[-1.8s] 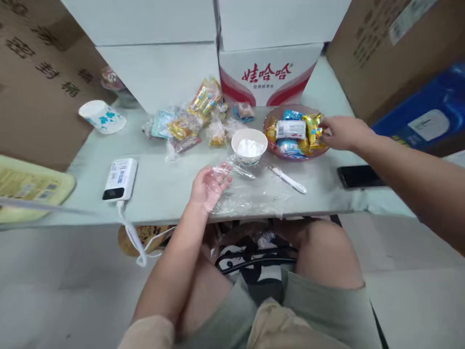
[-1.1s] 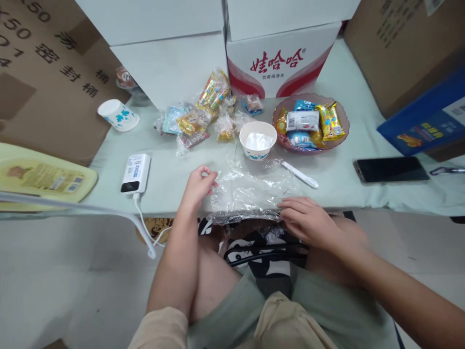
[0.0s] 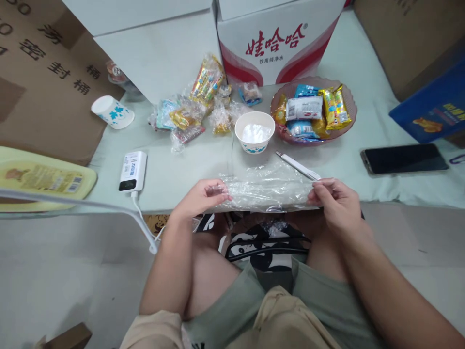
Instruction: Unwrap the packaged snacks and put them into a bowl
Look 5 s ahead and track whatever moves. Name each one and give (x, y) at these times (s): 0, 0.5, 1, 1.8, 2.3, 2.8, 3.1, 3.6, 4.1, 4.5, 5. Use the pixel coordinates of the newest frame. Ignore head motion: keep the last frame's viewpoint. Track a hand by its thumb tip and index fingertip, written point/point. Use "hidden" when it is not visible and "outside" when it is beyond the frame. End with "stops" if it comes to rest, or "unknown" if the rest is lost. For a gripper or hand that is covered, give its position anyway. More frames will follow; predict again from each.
clear plastic wrap sheet: (267, 189) (263, 188) (256, 190) (253, 189) (246, 195) (246, 184) (245, 180) (250, 185) (257, 192) (268, 185) (262, 180)
left hand: (233, 199)/(228, 199) (228, 176)/(224, 180) (223, 174)/(221, 175) (223, 173)/(218, 166) (235, 180)/(236, 172) (232, 184)/(229, 164) (226, 173)/(220, 173) (243, 178)/(241, 170) (249, 170)/(244, 169) (257, 167)/(248, 165) (249, 168)/(244, 157)
right hand: (312, 183)/(313, 189) (304, 175)/(303, 178) (293, 185)/(297, 171) (291, 187)/(295, 170) (255, 194)/(251, 166) (261, 177)/(256, 169) (263, 176)/(263, 163) (256, 166)/(266, 152) (265, 172)/(264, 167) (286, 162)/(285, 162) (287, 168)/(273, 166)

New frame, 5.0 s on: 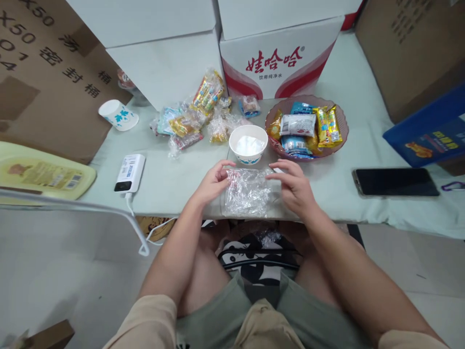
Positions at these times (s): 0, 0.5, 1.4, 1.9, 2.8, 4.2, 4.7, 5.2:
clear plastic wrap sheet: (251, 193) (251, 188) (253, 181) (256, 175) (222, 163) (235, 123) stops
clear plastic snack wrapping: (219, 128) (219, 128) (219, 128) (219, 128) (219, 128) (216, 128) (194, 131) (235, 180)
slim gold snack packet: (219, 135) (219, 135) (219, 135) (219, 135) (219, 135) (214, 133) (189, 135) (233, 181)
left hand: (239, 180)/(236, 168) (239, 183)/(238, 167) (236, 177)/(234, 174) (235, 180)/(229, 166) (229, 163)/(225, 162) (223, 136)/(213, 137) (205, 143)/(188, 134) (227, 196)/(228, 174)
right hand: (277, 182)/(263, 180) (260, 181)/(268, 163) (270, 176)/(270, 172) (266, 179)/(273, 173) (261, 186)/(251, 176) (242, 187)/(240, 188) (234, 189)/(234, 188) (249, 185)/(249, 168)

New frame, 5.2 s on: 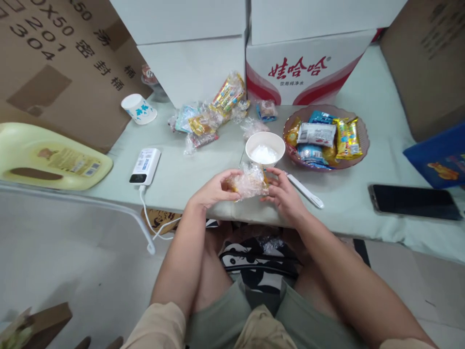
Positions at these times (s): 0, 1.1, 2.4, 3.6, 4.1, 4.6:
clear plastic snack wrapping: (250, 181) (247, 172) (251, 190) (252, 187) (240, 187) (239, 210)
slim gold snack packet: (248, 182) (244, 174) (249, 191) (252, 188) (247, 190) (258, 196)
white utility knife: (306, 192) (299, 182) (289, 182) (301, 185) stops
left hand: (242, 197)/(243, 175) (247, 184)/(239, 160) (251, 190)/(243, 172) (234, 180)/(233, 177) (226, 174)/(223, 174) (237, 195)/(234, 177)
right hand: (265, 188)/(265, 171) (296, 183)/(297, 178) (290, 185)/(286, 179) (272, 192)/(267, 182) (269, 189)/(263, 184) (280, 201)/(275, 181)

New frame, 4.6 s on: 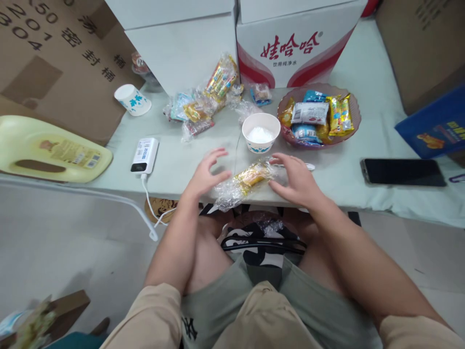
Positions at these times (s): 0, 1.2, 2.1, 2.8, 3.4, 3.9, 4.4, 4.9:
slim gold snack packet: (254, 175) (252, 178) (313, 132) stops
left hand: (233, 175)/(230, 159) (234, 169)/(237, 168) (225, 157)/(223, 159) (217, 160)/(214, 161) (221, 163)/(222, 165) (216, 158)/(213, 160) (221, 159)/(218, 151) (217, 155)/(207, 137)
right hand: (275, 178)/(269, 160) (258, 187)/(247, 169) (323, 132)/(320, 124) (265, 208)/(253, 200) (267, 214)/(265, 219) (267, 209)/(261, 190) (275, 195)/(269, 183) (273, 211)/(257, 198)

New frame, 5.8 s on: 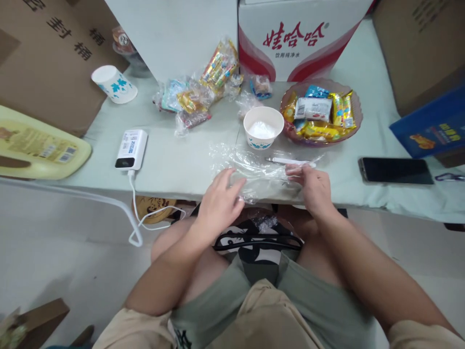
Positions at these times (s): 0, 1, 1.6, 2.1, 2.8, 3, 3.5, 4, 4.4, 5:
clear plastic snack wrapping: (254, 174) (253, 178) (253, 178) (255, 190) (251, 178) (253, 174) (252, 170) (258, 167) (249, 174) (249, 176)
left hand: (239, 199)/(246, 178) (212, 155)/(211, 171) (219, 154)/(215, 153) (231, 162)/(231, 142) (246, 159)/(248, 159) (245, 154)/(245, 152) (247, 160)/(247, 153) (241, 166)/(244, 159) (235, 169)/(244, 159) (243, 170)/(238, 147)
right hand: (301, 161)/(287, 177) (295, 168)/(292, 168) (287, 177)/(292, 159) (284, 193)/(286, 167) (263, 162)/(266, 165) (266, 160)/(265, 163) (269, 161)/(263, 153) (290, 159)/(283, 146) (265, 182)/(258, 165) (262, 173)/(263, 165)

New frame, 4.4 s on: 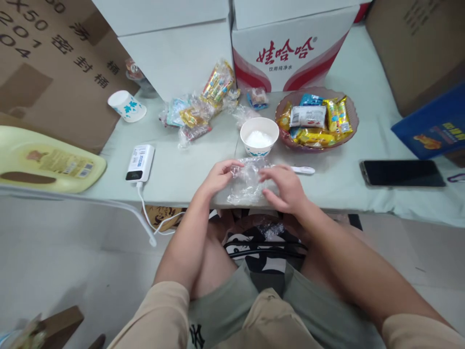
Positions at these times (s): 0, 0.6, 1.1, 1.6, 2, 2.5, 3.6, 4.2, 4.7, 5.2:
clear plastic snack wrapping: (247, 182) (247, 184) (252, 171) (256, 171) (253, 174) (256, 182) (256, 172) hidden hidden hidden
left hand: (234, 178)/(243, 168) (239, 179)/(236, 157) (238, 162)/(236, 161) (247, 173)/(244, 170) (241, 169)/(241, 162) (240, 177)/(240, 179) (270, 179)/(261, 162) (259, 129)/(264, 122) (264, 146)/(267, 144) (235, 125)/(232, 119)
right hand: (262, 190)/(255, 173) (258, 181)/(260, 173) (261, 170)/(268, 173) (261, 173)/(265, 174) (266, 173)/(264, 164) (269, 169)/(270, 175) (259, 178)/(251, 178) (262, 175)/(256, 172) (257, 181)/(248, 181) (253, 184)/(245, 188)

